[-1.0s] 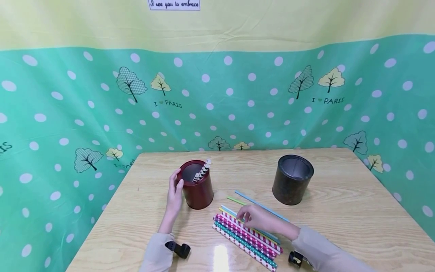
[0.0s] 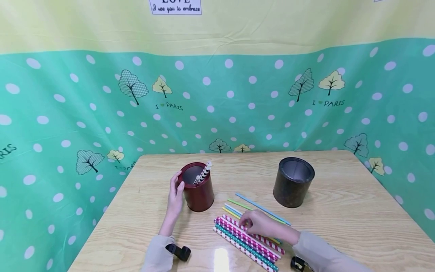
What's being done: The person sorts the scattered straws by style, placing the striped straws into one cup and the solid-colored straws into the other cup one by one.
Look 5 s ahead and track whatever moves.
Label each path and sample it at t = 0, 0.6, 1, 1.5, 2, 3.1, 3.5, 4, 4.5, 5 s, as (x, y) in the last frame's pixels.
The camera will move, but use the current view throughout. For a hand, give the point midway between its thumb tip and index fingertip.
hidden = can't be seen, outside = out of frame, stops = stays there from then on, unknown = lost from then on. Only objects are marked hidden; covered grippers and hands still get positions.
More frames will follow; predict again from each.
pink and white striped straw: (253, 233) (252, 233) (253, 227) (250, 207) (243, 188) (227, 167) (222, 164) (213, 165) (205, 173) (204, 175)
right hand: (240, 231) (239, 231) (241, 226) (240, 203) (237, 184) (225, 166) (221, 162) (212, 164) (207, 165) (215, 174)

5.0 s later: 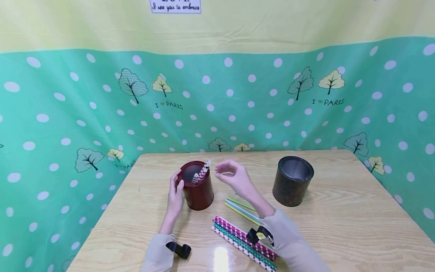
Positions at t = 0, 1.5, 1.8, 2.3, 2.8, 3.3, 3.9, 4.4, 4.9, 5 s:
pink polka-dot straw: (245, 236) (245, 236) (245, 236) (245, 237) (246, 237) (246, 232) (247, 230) (247, 224) (246, 215) (245, 213)
right hand: (214, 172) (229, 224) (230, 230) (232, 232) (235, 233) (234, 232) (236, 231) (235, 224) (235, 213) (234, 211)

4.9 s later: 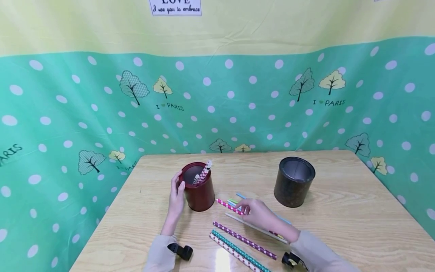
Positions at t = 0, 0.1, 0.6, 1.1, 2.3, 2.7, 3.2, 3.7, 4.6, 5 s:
pink polka-dot straw: (247, 216) (246, 214) (238, 199) (230, 183) (216, 162) (210, 167) (192, 180) stops
right hand: (236, 214) (236, 212) (230, 195) (226, 181) (213, 163) (209, 165) (211, 168) (220, 186) (228, 219) (231, 231)

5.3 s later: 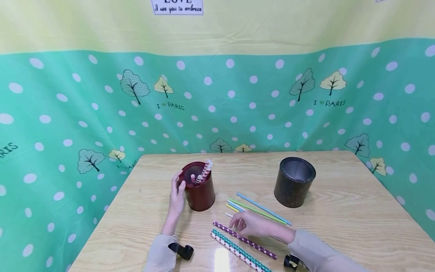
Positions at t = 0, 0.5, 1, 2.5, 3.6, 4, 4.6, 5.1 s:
purple polka-dot straw: (244, 240) (244, 239) (244, 240) (242, 232) (230, 200) (227, 188) (224, 168) (222, 157)
right hand: (232, 235) (232, 239) (232, 241) (230, 232) (225, 198) (223, 186) (223, 166) (222, 156)

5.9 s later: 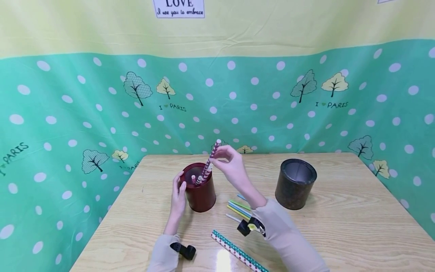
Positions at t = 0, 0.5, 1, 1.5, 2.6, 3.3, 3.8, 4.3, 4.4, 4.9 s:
purple polka-dot straw: (209, 162) (191, 182) hidden hidden hidden hidden hidden hidden hidden hidden
teal polka-dot straw: (241, 251) (241, 251) (241, 251) (241, 251) (241, 251) (247, 248) (246, 246) (245, 237) (245, 234) (242, 222)
right hand: (210, 157) (215, 174) (218, 209) (223, 229) (225, 247) (227, 246) (227, 241) (227, 228) (226, 225) (226, 211)

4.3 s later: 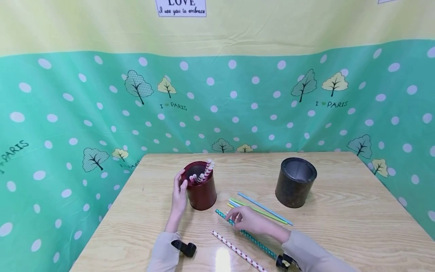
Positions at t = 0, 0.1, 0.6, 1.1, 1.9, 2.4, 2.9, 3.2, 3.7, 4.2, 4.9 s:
teal polka-dot straw: (246, 234) (246, 231) (243, 219) (238, 202) (228, 170) (224, 155) (215, 159) (212, 162) (197, 176) stops
right hand: (228, 226) (228, 223) (227, 209) (227, 189) (227, 163) (229, 150) (219, 155) (215, 157) (213, 159) (216, 183) (217, 216)

